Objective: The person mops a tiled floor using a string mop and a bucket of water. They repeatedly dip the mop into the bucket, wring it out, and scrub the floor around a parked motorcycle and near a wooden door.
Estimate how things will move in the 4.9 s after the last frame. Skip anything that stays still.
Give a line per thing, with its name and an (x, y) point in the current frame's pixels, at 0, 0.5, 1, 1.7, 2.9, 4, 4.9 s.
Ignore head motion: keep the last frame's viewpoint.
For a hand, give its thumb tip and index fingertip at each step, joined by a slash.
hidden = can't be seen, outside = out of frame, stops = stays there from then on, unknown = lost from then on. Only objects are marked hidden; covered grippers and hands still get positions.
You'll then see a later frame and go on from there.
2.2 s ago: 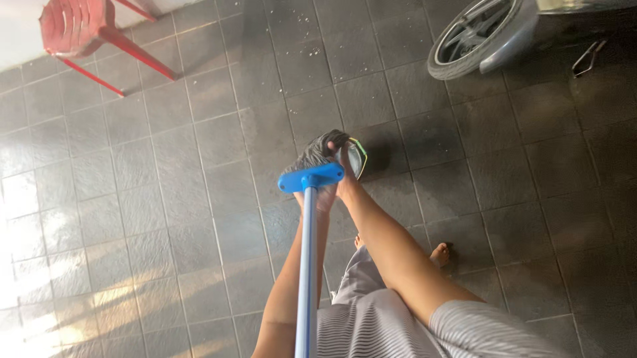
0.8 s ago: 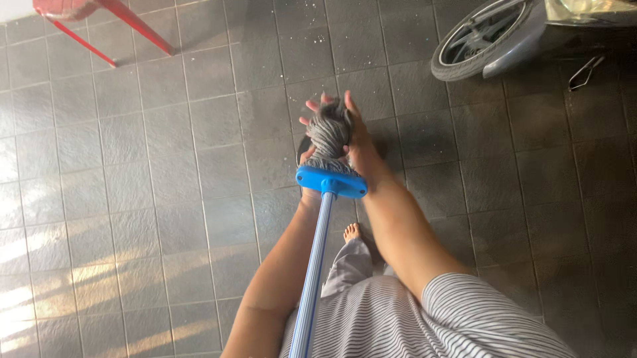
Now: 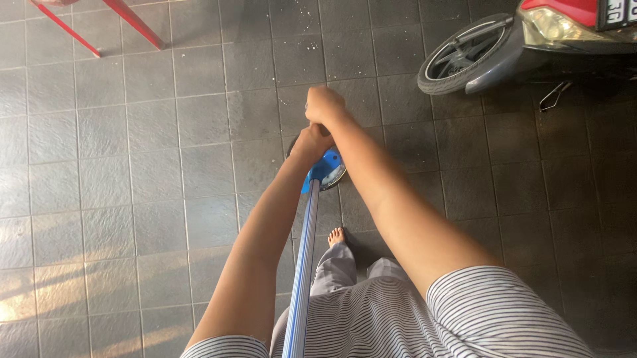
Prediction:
string mop with blue head and pale handle: (320, 169) (319, 166) (323, 170) (316, 169) outside outside outside
left hand: (341, 135)/(319, 124) (336, 128)/(321, 128) (344, 137)/(329, 134) (330, 136)/(318, 134) outside outside outside
right hand: (312, 111)/(314, 107) (317, 100)/(320, 98) (316, 81)/(328, 93) (319, 84)/(322, 91) (596, 292)/(624, 284) outside outside

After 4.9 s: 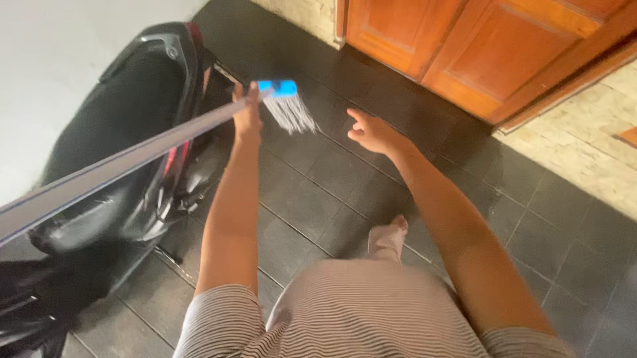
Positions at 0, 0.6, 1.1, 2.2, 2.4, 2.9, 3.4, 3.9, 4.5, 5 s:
string mop with blue head and pale handle: (277, 91) (265, 136) (280, 116) (266, 157) (246, 214) (259, 232) (338, 138) (309, 219) (288, 223) (345, 110)
left hand: (253, 87)/(245, 87) (222, 134)/(215, 137) (285, 117)/(284, 114) (283, 194)/(287, 196) (275, 233)/(279, 234) (276, 247)/(277, 249) (346, 185)/(345, 182) (329, 240)/(328, 242) (351, 193)/(349, 191) (385, 139)/(380, 133)
right hand: (349, 133)/(349, 109) (282, 155)/(275, 136) (278, 151)/(280, 145) (289, 214)/(292, 209) (283, 258)/(285, 251) (285, 270)/(291, 264) (350, 190)/(353, 184) (323, 261)/(330, 256) (322, 233)/(319, 226) (364, 153)/(364, 146)

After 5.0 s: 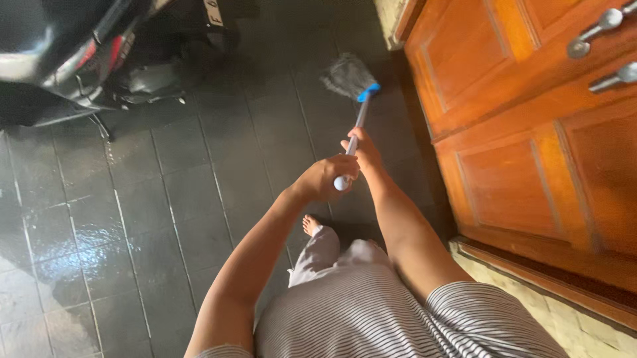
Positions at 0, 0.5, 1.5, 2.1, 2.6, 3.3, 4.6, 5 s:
string mop with blue head and pale handle: (367, 94) (350, 122) (146, 168) (327, 138) (287, 143) (176, 151) (302, 117) (206, 154)
left hand: (351, 186)/(353, 176) (320, 171)/(319, 173) (107, 207)/(110, 215) (255, 174)/(262, 170) (221, 148)/(222, 155) (254, 167)/(253, 159) (280, 167)/(279, 167) (209, 184)/(209, 187)
right hand: (342, 143)/(351, 135) (321, 159)/(327, 155) (153, 197)/(156, 195) (285, 167)/(295, 168) (250, 161)/(257, 160) (223, 173)/(219, 166) (277, 158)/(286, 158) (210, 177)/(212, 180)

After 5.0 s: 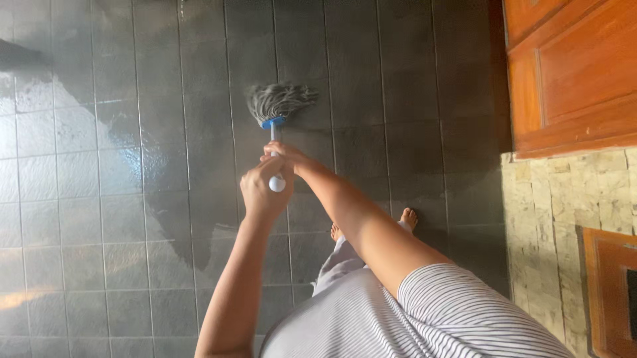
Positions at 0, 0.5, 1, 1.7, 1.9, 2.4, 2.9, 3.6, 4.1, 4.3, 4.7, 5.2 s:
string mop with blue head and pale handle: (273, 122) (393, 114) (494, 105) (267, 142) (261, 135) (478, 71) (549, 89) (454, 114) (349, 153) (402, 151) (534, 137) (588, 131)
left hand: (288, 162)/(287, 165) (371, 131)/(366, 137) (456, 155)/(455, 153) (341, 153)/(338, 148) (361, 159)/(356, 153) (498, 159)/(506, 151) (552, 149)/(548, 142) (478, 168)/(468, 173) (411, 181)/(405, 189) (454, 182)/(441, 190) (561, 186)/(558, 181) (571, 184)/(574, 178)
right hand: (266, 145)/(267, 148) (348, 139)/(351, 137) (430, 138)/(437, 141) (282, 155)/(281, 150) (298, 152)/(298, 147) (442, 120)/(449, 116) (487, 123)/(501, 119) (408, 146)/(413, 149) (338, 180)/(341, 181) (377, 178)/(380, 175) (478, 161)/(478, 158) (507, 155)/(512, 157)

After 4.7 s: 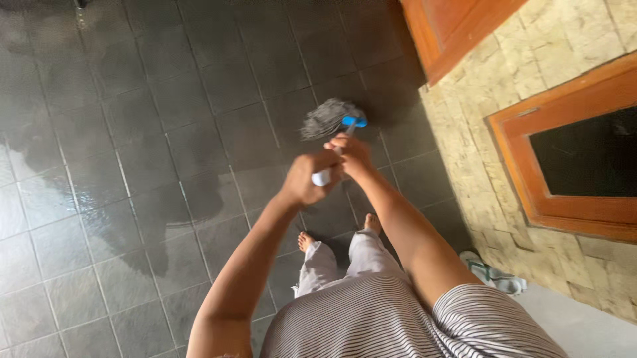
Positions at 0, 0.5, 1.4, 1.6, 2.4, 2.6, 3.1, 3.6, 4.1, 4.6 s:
string mop with blue head and pale handle: (353, 122) (412, 119) (160, 133) (188, 93) (288, 78) (220, 45) (124, 41) outside outside outside
left hand: (339, 172)/(339, 167) (368, 171)/(372, 165) (200, 161)/(199, 160) (201, 154)/(198, 151) (206, 124)/(209, 118) (163, 112)/(165, 108) (118, 102)/(115, 100) (175, 96)/(171, 90) (206, 45)/(207, 37) (214, 13)/(216, 10)
right hand: (329, 149)/(331, 146) (362, 144)/(369, 146) (189, 159)/(195, 158) (206, 137)/(213, 135) (249, 114)/(255, 117) (203, 104)/(212, 107) (154, 94)/(154, 94) (197, 79)/(201, 75) (226, 57)/(234, 35) (246, 56)/(257, 40)

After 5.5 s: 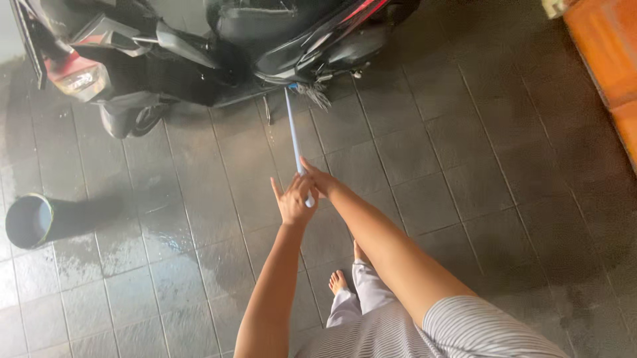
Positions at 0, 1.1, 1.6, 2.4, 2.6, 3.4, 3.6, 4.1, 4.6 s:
string mop with blue head and pale handle: (289, 89) (222, 165) (367, 112) (465, 113) (413, 125) (324, 159) (396, 151) (479, 139) (337, 172)
left hand: (310, 188)/(312, 183) (302, 221)/(302, 218) (406, 193)/(415, 184) (434, 170)/(429, 169) (395, 165)/(387, 170) (363, 171)/(355, 173) (394, 171)/(389, 171) (436, 188)/(436, 185) (334, 199)/(332, 197)
right hand: (304, 159)/(296, 172) (262, 195)/(257, 192) (371, 154)/(376, 150) (403, 152)/(411, 148) (360, 152)/(367, 153) (319, 182)/(317, 174) (361, 170)/(364, 166) (418, 177)/(424, 171) (312, 191)/(313, 186)

